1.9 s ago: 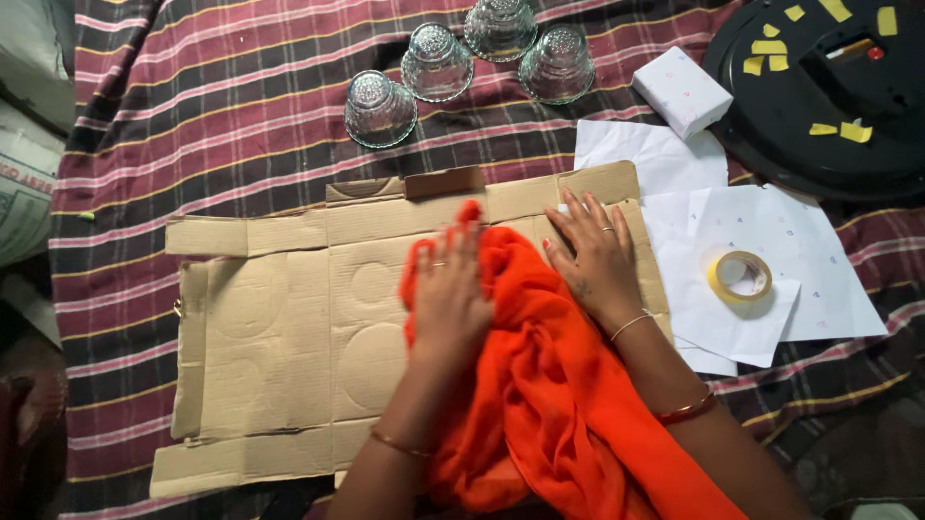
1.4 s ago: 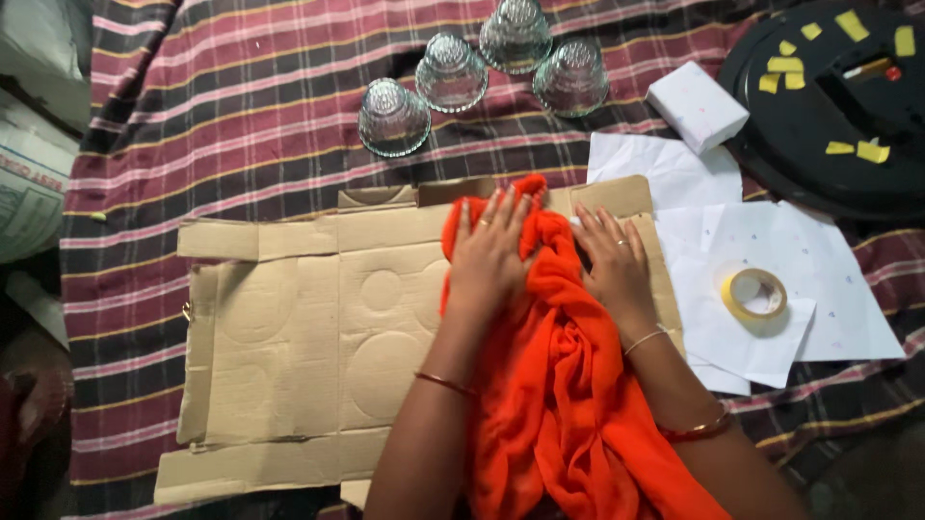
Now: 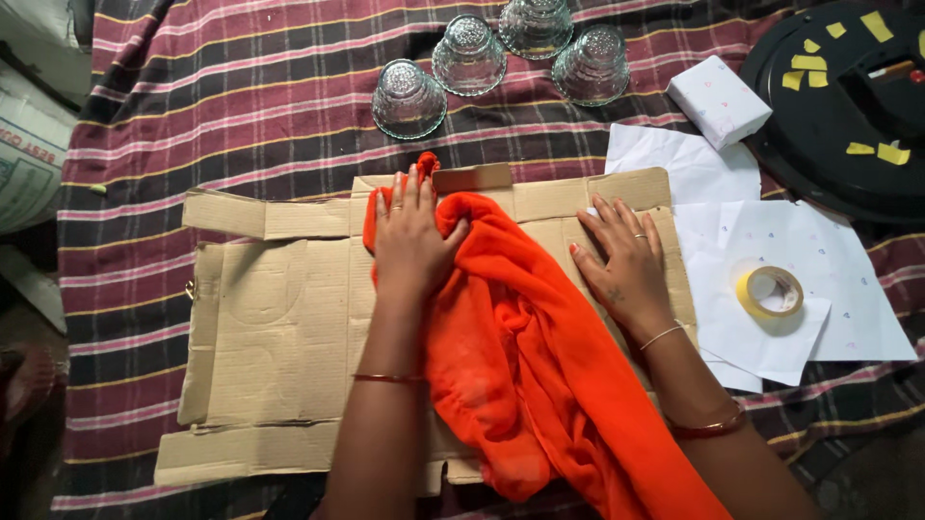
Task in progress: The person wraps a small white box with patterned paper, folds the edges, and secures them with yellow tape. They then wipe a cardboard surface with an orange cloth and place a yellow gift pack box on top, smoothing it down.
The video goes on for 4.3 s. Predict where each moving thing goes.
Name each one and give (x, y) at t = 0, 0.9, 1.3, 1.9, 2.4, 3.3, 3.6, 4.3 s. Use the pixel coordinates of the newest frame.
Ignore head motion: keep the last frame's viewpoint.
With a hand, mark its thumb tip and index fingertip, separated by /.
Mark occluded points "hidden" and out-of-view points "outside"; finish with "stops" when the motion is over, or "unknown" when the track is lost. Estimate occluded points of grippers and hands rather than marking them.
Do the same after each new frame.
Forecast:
orange cloth: (528, 354) (524, 352) (553, 356) (514, 356) (579, 373) (611, 366) (633, 373) (667, 404)
left hand: (466, 220)/(421, 175) (439, 234)/(411, 210) (518, 223)/(474, 177) (447, 250)/(407, 200) (535, 257)/(524, 205) (625, 236)/(580, 187) (654, 240)/(640, 194) (696, 310)/(696, 259)
right hand: (575, 249)/(580, 214) (574, 251)/(581, 216) (575, 254)/(578, 216) (576, 251)/(582, 215) (564, 266)/(577, 210) (647, 241)/(652, 201) (661, 238)/(693, 184) (789, 233)/(740, 179)

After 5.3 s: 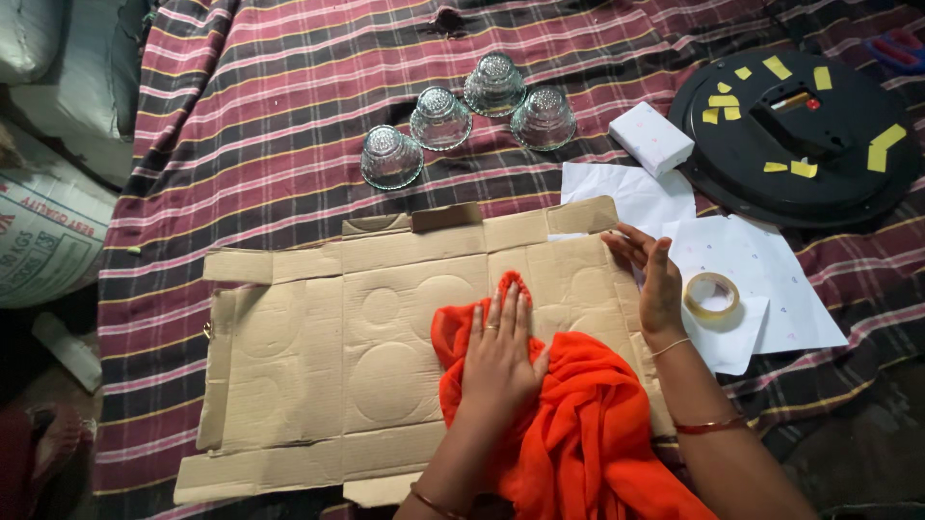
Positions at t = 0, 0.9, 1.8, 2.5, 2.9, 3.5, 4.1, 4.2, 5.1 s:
orange cloth: (571, 412) (636, 439) (519, 438) (496, 412) (531, 398) (506, 380) (557, 366) (552, 375) (527, 355)
flattened cardboard gift pack box: (422, 347) (422, 347) (422, 347) (422, 347) (426, 343) (486, 339) (561, 345) stops
left hand: (547, 350)/(518, 295) (627, 404)/(635, 341) (477, 383)/(438, 330) (451, 328)/(409, 289) (514, 313)/(484, 262) (451, 276)/(404, 242) (528, 290)/(487, 246) (520, 287)/(477, 241) (411, 264)/(351, 240)
right hand: (673, 241)/(621, 228) (659, 243)/(613, 239) (606, 259)/(608, 238) (623, 253)/(638, 228) (610, 260)/(631, 230) (684, 245)/(700, 210) (556, 283)/(553, 244) (520, 287)/(518, 249) (557, 270)/(541, 254)

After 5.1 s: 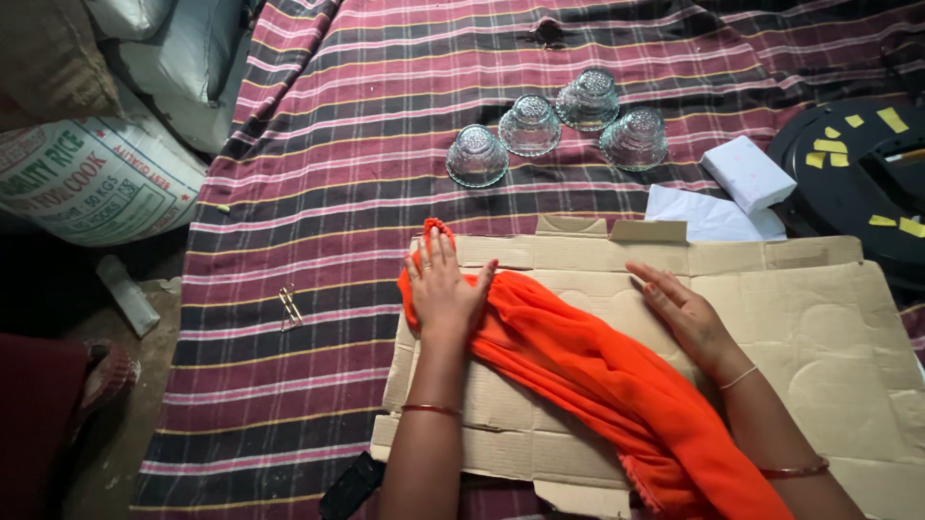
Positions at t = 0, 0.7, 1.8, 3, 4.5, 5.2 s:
orange cloth: (600, 368) (582, 382) (625, 386) (603, 375) (622, 400) (598, 409)
left hand: (495, 261)/(438, 230) (481, 301)/(429, 269) (576, 310)/(529, 260) (501, 261)/(462, 227) (548, 343)/(535, 286) (482, 342)/(415, 308)
right hand: (650, 288)/(629, 270) (623, 304)/(619, 272) (623, 309)/(620, 280) (626, 304)/(622, 279) (633, 305)/(630, 287) (633, 308)/(630, 291)

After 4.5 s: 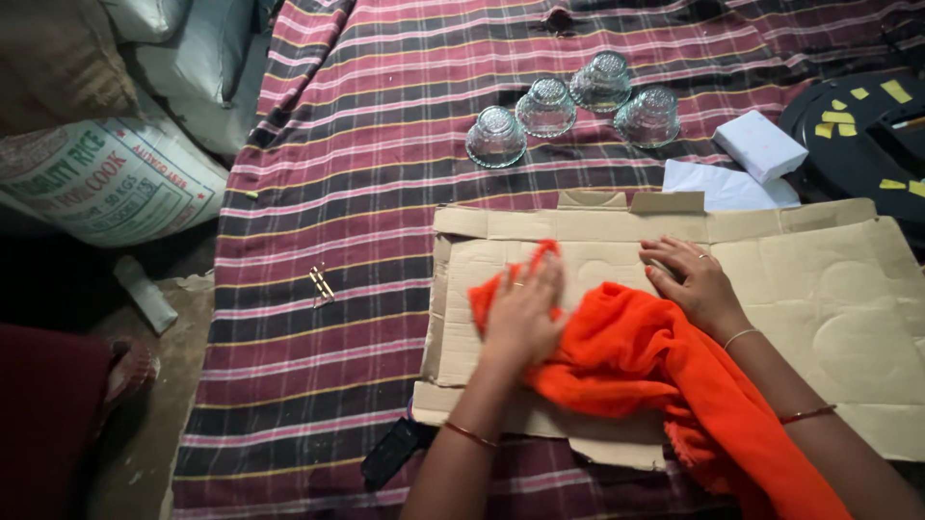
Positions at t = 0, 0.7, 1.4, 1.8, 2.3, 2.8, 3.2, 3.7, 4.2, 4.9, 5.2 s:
orange cloth: (643, 361) (620, 370) (653, 393) (659, 407) (653, 410) (681, 468) (678, 439) (651, 411) (676, 429) (709, 447) (697, 448)
flattened cardboard gift pack box: (668, 329) (668, 329) (668, 329) (668, 329) (668, 329) (668, 329) (654, 300) (624, 269) stops
left hand: (570, 311)/(555, 259) (507, 312)/(442, 281) (570, 363)/(533, 306) (582, 395)/(549, 331) (550, 406)/(520, 343) (655, 517)/(658, 416) (618, 443)/(611, 370) (563, 346)/(530, 303) (592, 361)/(604, 307) (670, 404)/(706, 355) (621, 412)/(643, 354)
right hand: (650, 274)/(646, 259) (650, 277)/(647, 262) (653, 277)/(649, 263) (647, 299)/(644, 263) (725, 403)/(727, 341) (713, 477)/(694, 416) (688, 422)/(666, 377) (682, 434)/(662, 391) (758, 389)/(749, 371) (700, 385)/(703, 328) (698, 390)/(705, 324)

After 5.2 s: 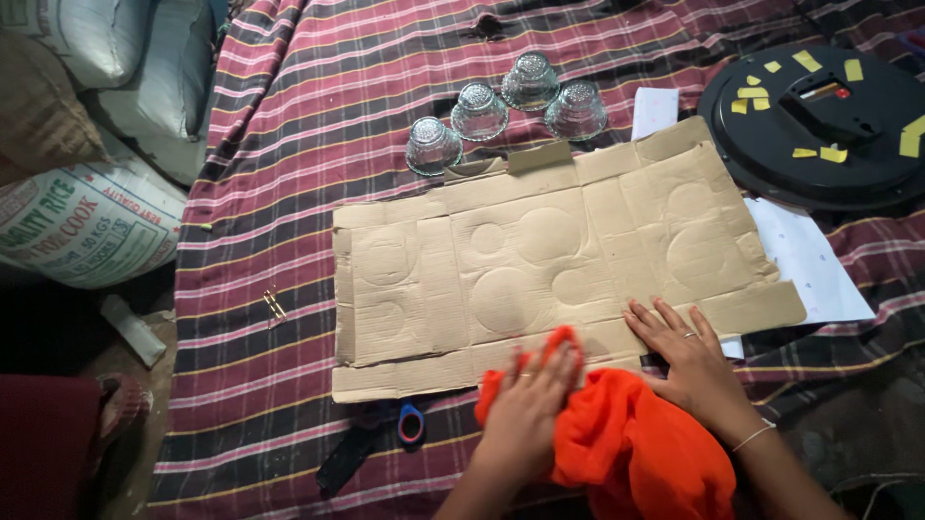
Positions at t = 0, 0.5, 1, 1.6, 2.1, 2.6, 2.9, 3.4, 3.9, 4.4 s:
orange cloth: (622, 433) (624, 433) (655, 415) (682, 406) (647, 383) (625, 386) (624, 410) (607, 417) (621, 402) (522, 463)
flattened cardboard gift pack box: (549, 263) (549, 263) (549, 263) (549, 263) (547, 260) (547, 256) (547, 256) (542, 253) (558, 228) (546, 205)
left hand: (551, 407)/(567, 347) (554, 384)/(555, 324) (604, 353)/(626, 296) (666, 318)/(683, 285) (633, 278)/(594, 225) (521, 298)/(473, 259) (521, 391)/(509, 343) (482, 416)/(471, 440) (478, 411)/(463, 449) (332, 459)/(358, 458)
right hand: (627, 376)/(627, 312) (624, 382)/(630, 310) (664, 348)/(652, 304) (718, 332)/(699, 292) (675, 341)/(672, 309) (657, 351)/(661, 308) (627, 359)/(625, 312) (602, 355)/(582, 333) (669, 261)/(634, 249) (670, 216)/(667, 205)

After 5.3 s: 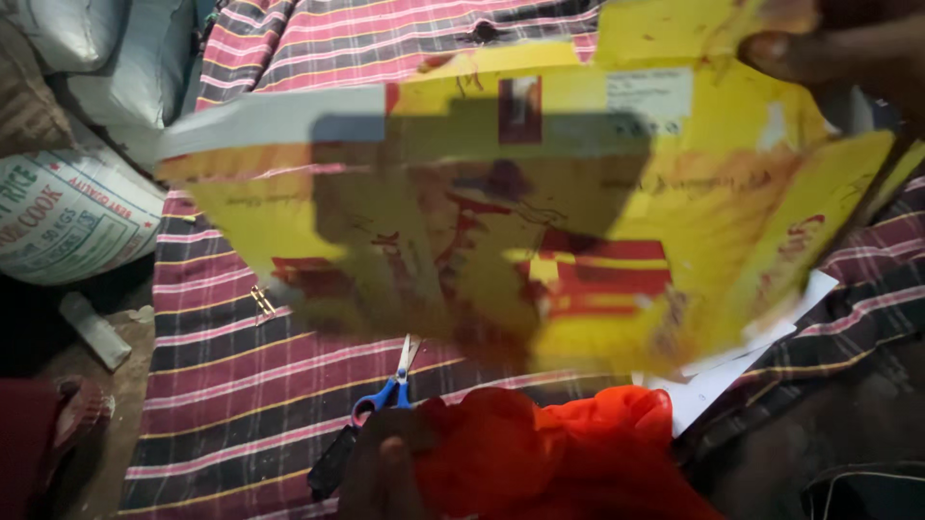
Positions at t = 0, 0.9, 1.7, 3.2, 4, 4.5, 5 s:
orange cloth: (549, 451) (591, 452) (556, 457) (531, 467) (562, 477) (572, 473) (552, 477)
flattened cardboard gift pack box: (528, 202) (545, 271) (541, 280) stops
left hand: (385, 446)/(424, 442) (560, 347)/(529, 302) (456, 370)/(439, 327) (395, 371)/(363, 340) (492, 378)/(455, 332) (594, 407)/(593, 364) (493, 410)/(501, 364)
right hand: (726, 54)/(721, 46) (569, 339)/(571, 286) (567, 390)/(561, 340) (534, 396)/(528, 384) (573, 413)/(579, 338) (583, 414)/(582, 347) (570, 411)/(577, 338)

